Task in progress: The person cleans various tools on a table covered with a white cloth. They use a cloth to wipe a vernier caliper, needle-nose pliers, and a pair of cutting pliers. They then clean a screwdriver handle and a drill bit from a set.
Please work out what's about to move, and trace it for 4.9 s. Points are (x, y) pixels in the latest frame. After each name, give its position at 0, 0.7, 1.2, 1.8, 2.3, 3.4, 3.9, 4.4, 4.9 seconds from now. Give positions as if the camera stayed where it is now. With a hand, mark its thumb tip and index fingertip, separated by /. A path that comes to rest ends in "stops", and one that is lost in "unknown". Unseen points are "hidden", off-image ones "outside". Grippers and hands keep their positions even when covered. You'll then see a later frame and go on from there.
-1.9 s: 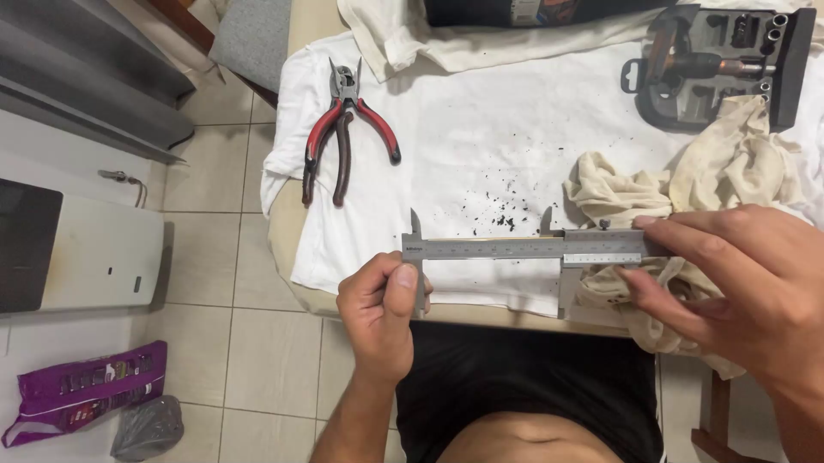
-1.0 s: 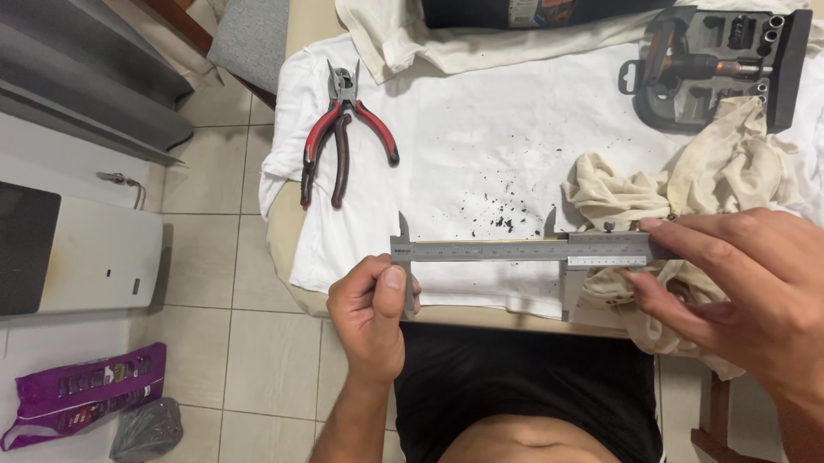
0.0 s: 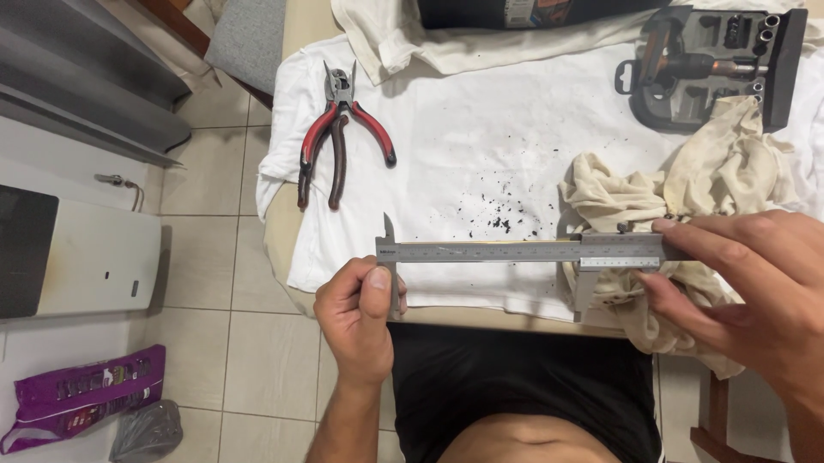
steel vernier caliper: (545, 251) (527, 247) (515, 249) (515, 249) (530, 255) (577, 262) (584, 265) stops
left hand: (380, 270)/(388, 301) (357, 270)/(373, 293) (335, 270)/(351, 298) (337, 270)/(355, 298) (359, 274)/(377, 299) (420, 286)/(435, 312) (440, 289)/(449, 316) (447, 290)/(456, 319) (455, 292)/(463, 320)
right hand: (639, 270)/(662, 224) (663, 271)/(692, 214) (685, 287)/(717, 209) (694, 277)/(722, 206) (686, 277)/(709, 217) (614, 277)/(623, 236) (589, 282)/(604, 243) stops

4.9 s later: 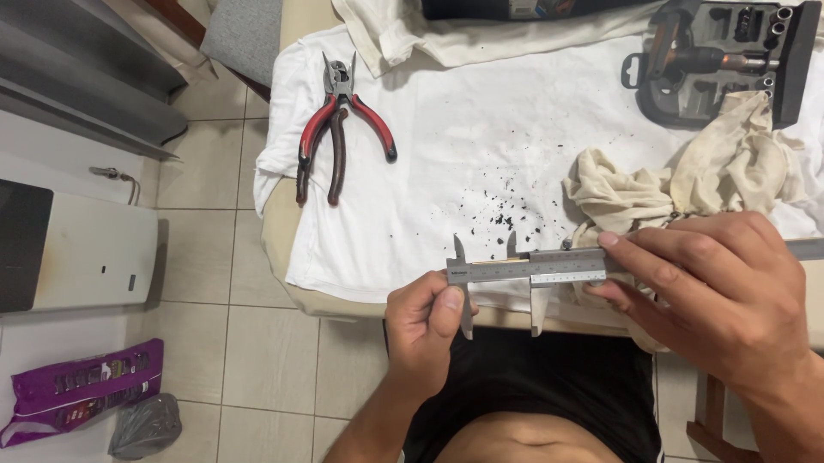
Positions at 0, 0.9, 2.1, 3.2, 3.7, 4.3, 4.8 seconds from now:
steel vernier caliper: (592, 264) (565, 265) outside outside outside outside outside
red and black needle-nose pliers: (344, 104) (344, 104) (344, 104) (344, 104) (344, 104) (344, 104) (403, 109)
left hand: (456, 290)/(464, 318) (488, 287)/(472, 319) (414, 212)/(433, 207) (434, 205)/(449, 202) (436, 205)/(450, 203) (346, 141)/(319, 113) (377, 122)/(375, 126)
right hand: (593, 279)/(608, 242) (564, 283)/(575, 245) outside outside outside (601, 21)/outside (581, 193)/(559, 171)

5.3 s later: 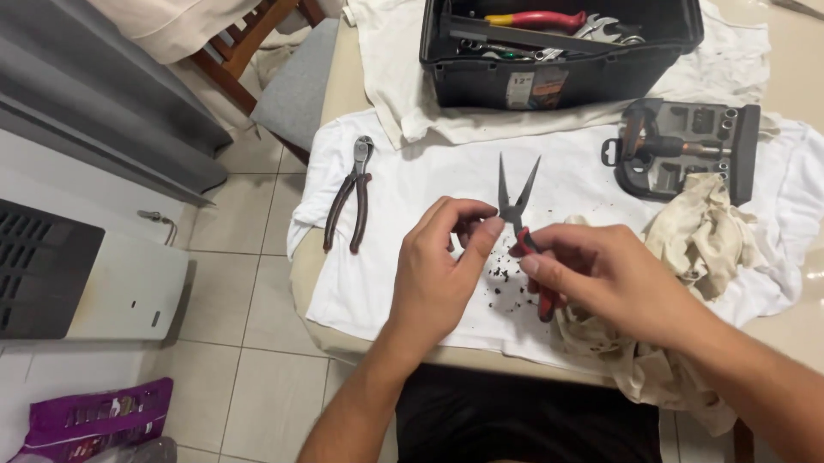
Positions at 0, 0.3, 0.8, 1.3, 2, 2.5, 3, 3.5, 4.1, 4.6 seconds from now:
red and black needle-nose pliers: (514, 225) (514, 237) (541, 239) (528, 268) (536, 289) (540, 299) (568, 311) (577, 313) stops
stained beige rag: (676, 264) (676, 264) (676, 264) (676, 264) (684, 293) (668, 285) (665, 258) (675, 251) (668, 251) (660, 254)
left hand: (496, 221)/(492, 218) (490, 217)/(488, 231) (407, 195)/(394, 154) (511, 288)/(522, 272) (551, 320)/(532, 286) (573, 326)/(536, 305) (573, 324)/(560, 311) (585, 326)/(569, 315) (582, 324)/(564, 307) (567, 318)/(560, 301)
right hand: (526, 270)/(513, 264) (527, 278)/(517, 276) (559, 276)/(547, 291) (597, 305)/(568, 279) (744, 318)/(754, 298) (652, 336)/(645, 317) (586, 294)/(606, 296) (612, 269)/(597, 271) (634, 269)/(632, 296) (640, 262)/(621, 281)

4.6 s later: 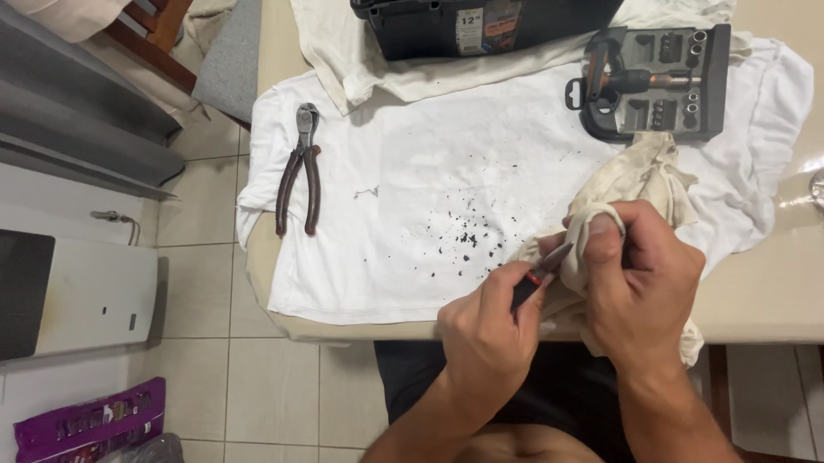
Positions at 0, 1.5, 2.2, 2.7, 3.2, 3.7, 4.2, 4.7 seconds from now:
red and black needle-nose pliers: (541, 274) (559, 332) (553, 310) (541, 315) (543, 288) (516, 254) (509, 249) (514, 238)
stained beige rag: (612, 208) (597, 217) (597, 228) (593, 229) (598, 226) (611, 230) (609, 227) (563, 281)
left hand: (531, 281)/(522, 265) (553, 343)/(557, 348) (558, 319)/(569, 310) (541, 327)/(552, 323) (552, 303)/(548, 303) (528, 264)/(524, 282) (521, 263)/(520, 276) (520, 244)/(525, 258)
right hand: (599, 216)/(583, 238) (555, 276)/(534, 275) (568, 303)/(583, 297) (575, 294)/(569, 282) (570, 277)/(568, 277) (550, 280)/(552, 249) (550, 276)/(542, 262) (572, 253)/(556, 292)

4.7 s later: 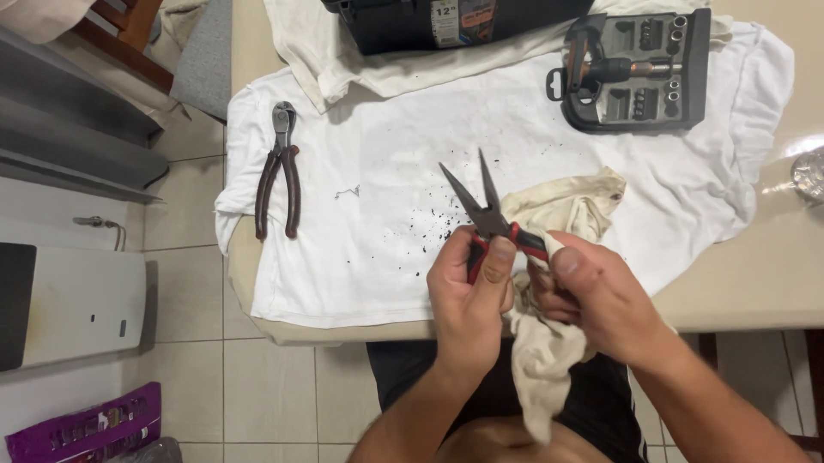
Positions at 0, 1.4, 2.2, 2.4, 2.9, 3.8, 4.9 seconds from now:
red and black needle-nose pliers: (498, 233) (483, 207) (462, 212) (477, 223) (494, 233) (475, 236) (506, 310)
stained beige rag: (547, 277) (552, 271) (555, 270) (567, 255) (562, 254) (562, 268) (566, 246)
left hand: (505, 240)/(511, 253) (465, 206)/(530, 178) (445, 209)/(496, 212) (459, 216)/(512, 227) (477, 234)/(530, 242) (460, 224)/(505, 261) (540, 324)/(499, 204)
right hand: (557, 247)/(542, 286) (516, 285)/(518, 271) (545, 285)/(548, 286) (564, 321)/(568, 289) (549, 342)/(548, 318) (558, 324)/(567, 297) (540, 297)/(562, 282)

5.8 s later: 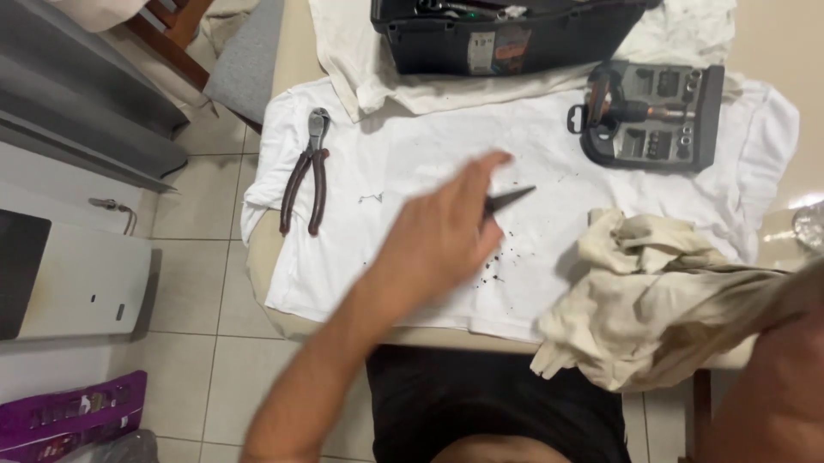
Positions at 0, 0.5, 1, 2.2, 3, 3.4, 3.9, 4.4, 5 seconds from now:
red and black needle-nose pliers: (492, 206) (465, 135) (444, 143) stops
brown-handled cutting pliers: (310, 166) (310, 166) (313, 156) (527, 300) (563, 333) (552, 337) (559, 344) (562, 348) (558, 337)
stained beige rag: (657, 302) (620, 295) (645, 292) (585, 289) (606, 278) (604, 268) (600, 279) (602, 276) (610, 298)
left hand: (487, 215)/(505, 160) (466, 138)/(470, 104) (306, 160)/(298, 149) (539, 331)/(513, 282) (573, 369)/(540, 304) (567, 371)/(533, 303) (571, 375)/(540, 311) (575, 376)/(538, 315) (570, 371)/(547, 306)
right hand: (792, 265)/(809, 253) (649, 255)/(683, 223) (744, 189)/(722, 185) (569, 334)/(565, 318) (601, 285)/(614, 284) (574, 303)/(588, 288) (598, 299)/(593, 296) (596, 314)/(595, 305) (609, 305)/(625, 281)

